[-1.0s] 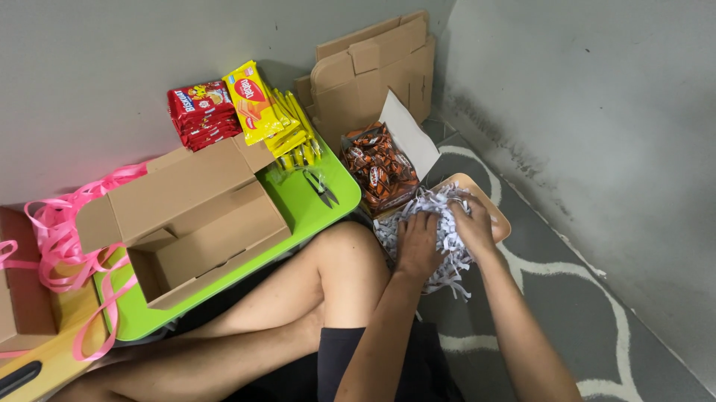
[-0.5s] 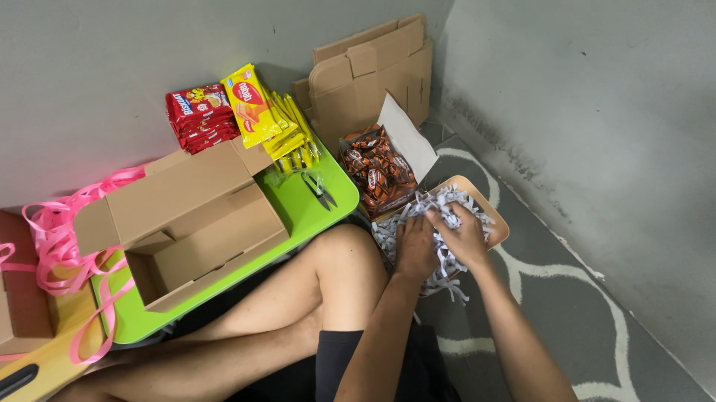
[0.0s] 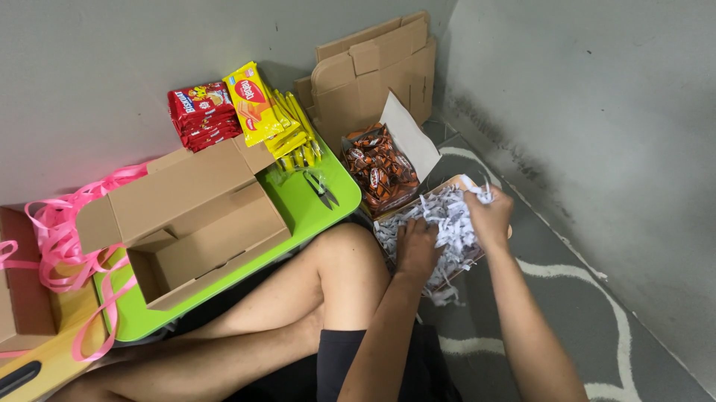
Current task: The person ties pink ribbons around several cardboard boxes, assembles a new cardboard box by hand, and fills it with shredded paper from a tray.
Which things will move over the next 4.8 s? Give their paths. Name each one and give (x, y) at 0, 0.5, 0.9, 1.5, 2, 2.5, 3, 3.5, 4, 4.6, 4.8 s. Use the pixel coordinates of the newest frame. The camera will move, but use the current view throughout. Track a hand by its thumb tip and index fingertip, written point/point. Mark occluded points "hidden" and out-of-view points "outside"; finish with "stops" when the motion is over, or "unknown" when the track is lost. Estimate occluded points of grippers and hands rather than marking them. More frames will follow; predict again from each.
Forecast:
bunch of white shredded paper: (461, 214) (484, 200) (513, 183) (550, 172) (494, 181) (300, 202) (198, 231) (202, 238) (192, 248) (205, 243) (220, 235)
left hand: (440, 245)/(435, 229) (437, 247)/(434, 231) (449, 248)/(437, 225) (463, 248)/(442, 210) (461, 249)/(443, 212) (330, 239)/(312, 222) (173, 289)/(145, 292) (176, 278)/(162, 271) (180, 284)/(162, 267) (190, 262)/(174, 241) (193, 253)/(198, 249)
right hand: (468, 198)/(470, 202) (511, 165)/(513, 164) (543, 160)/(547, 155) (590, 150)/(609, 179) (537, 152)/(544, 173) (323, 157)/(326, 164) (198, 192)/(210, 192) (196, 222)/(222, 205) (216, 253)/(194, 233) (232, 241)/(212, 229) (249, 230)/(240, 221)

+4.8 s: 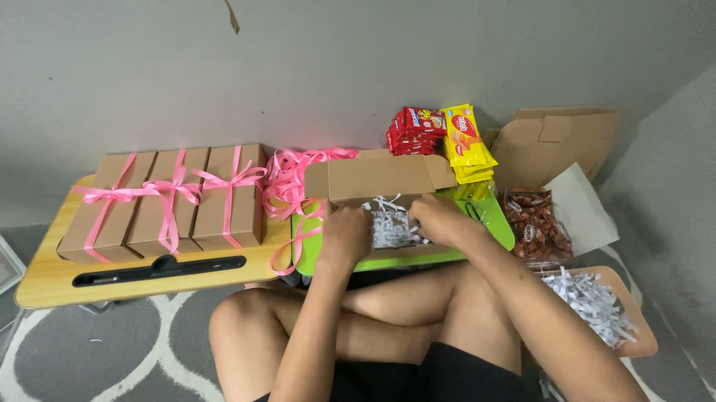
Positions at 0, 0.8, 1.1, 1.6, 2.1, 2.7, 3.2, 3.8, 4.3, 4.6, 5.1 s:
bunch of white shredded paper: (390, 224) (388, 225) (382, 224) (387, 227) (381, 228) (376, 225) (383, 226) stops
left hand: (364, 230)/(368, 228) (369, 225)/(371, 223) (372, 243)/(372, 249) (384, 250)/(371, 237) (381, 257)/(339, 226) (383, 257)/(337, 227) (381, 257)/(337, 227) (429, 280)/(403, 270) (556, 322)/(557, 307) (544, 337)/(542, 314) (540, 329)/(541, 318)
right hand: (419, 230)/(411, 220) (405, 236)/(408, 231) (413, 242)/(409, 238) (396, 220)/(395, 216) (423, 230)/(419, 226) (367, 236)/(369, 239) (358, 234)/(362, 235) (563, 278)/(564, 278) (557, 301)/(577, 283) (573, 302)/(577, 293) (594, 300)/(607, 296)

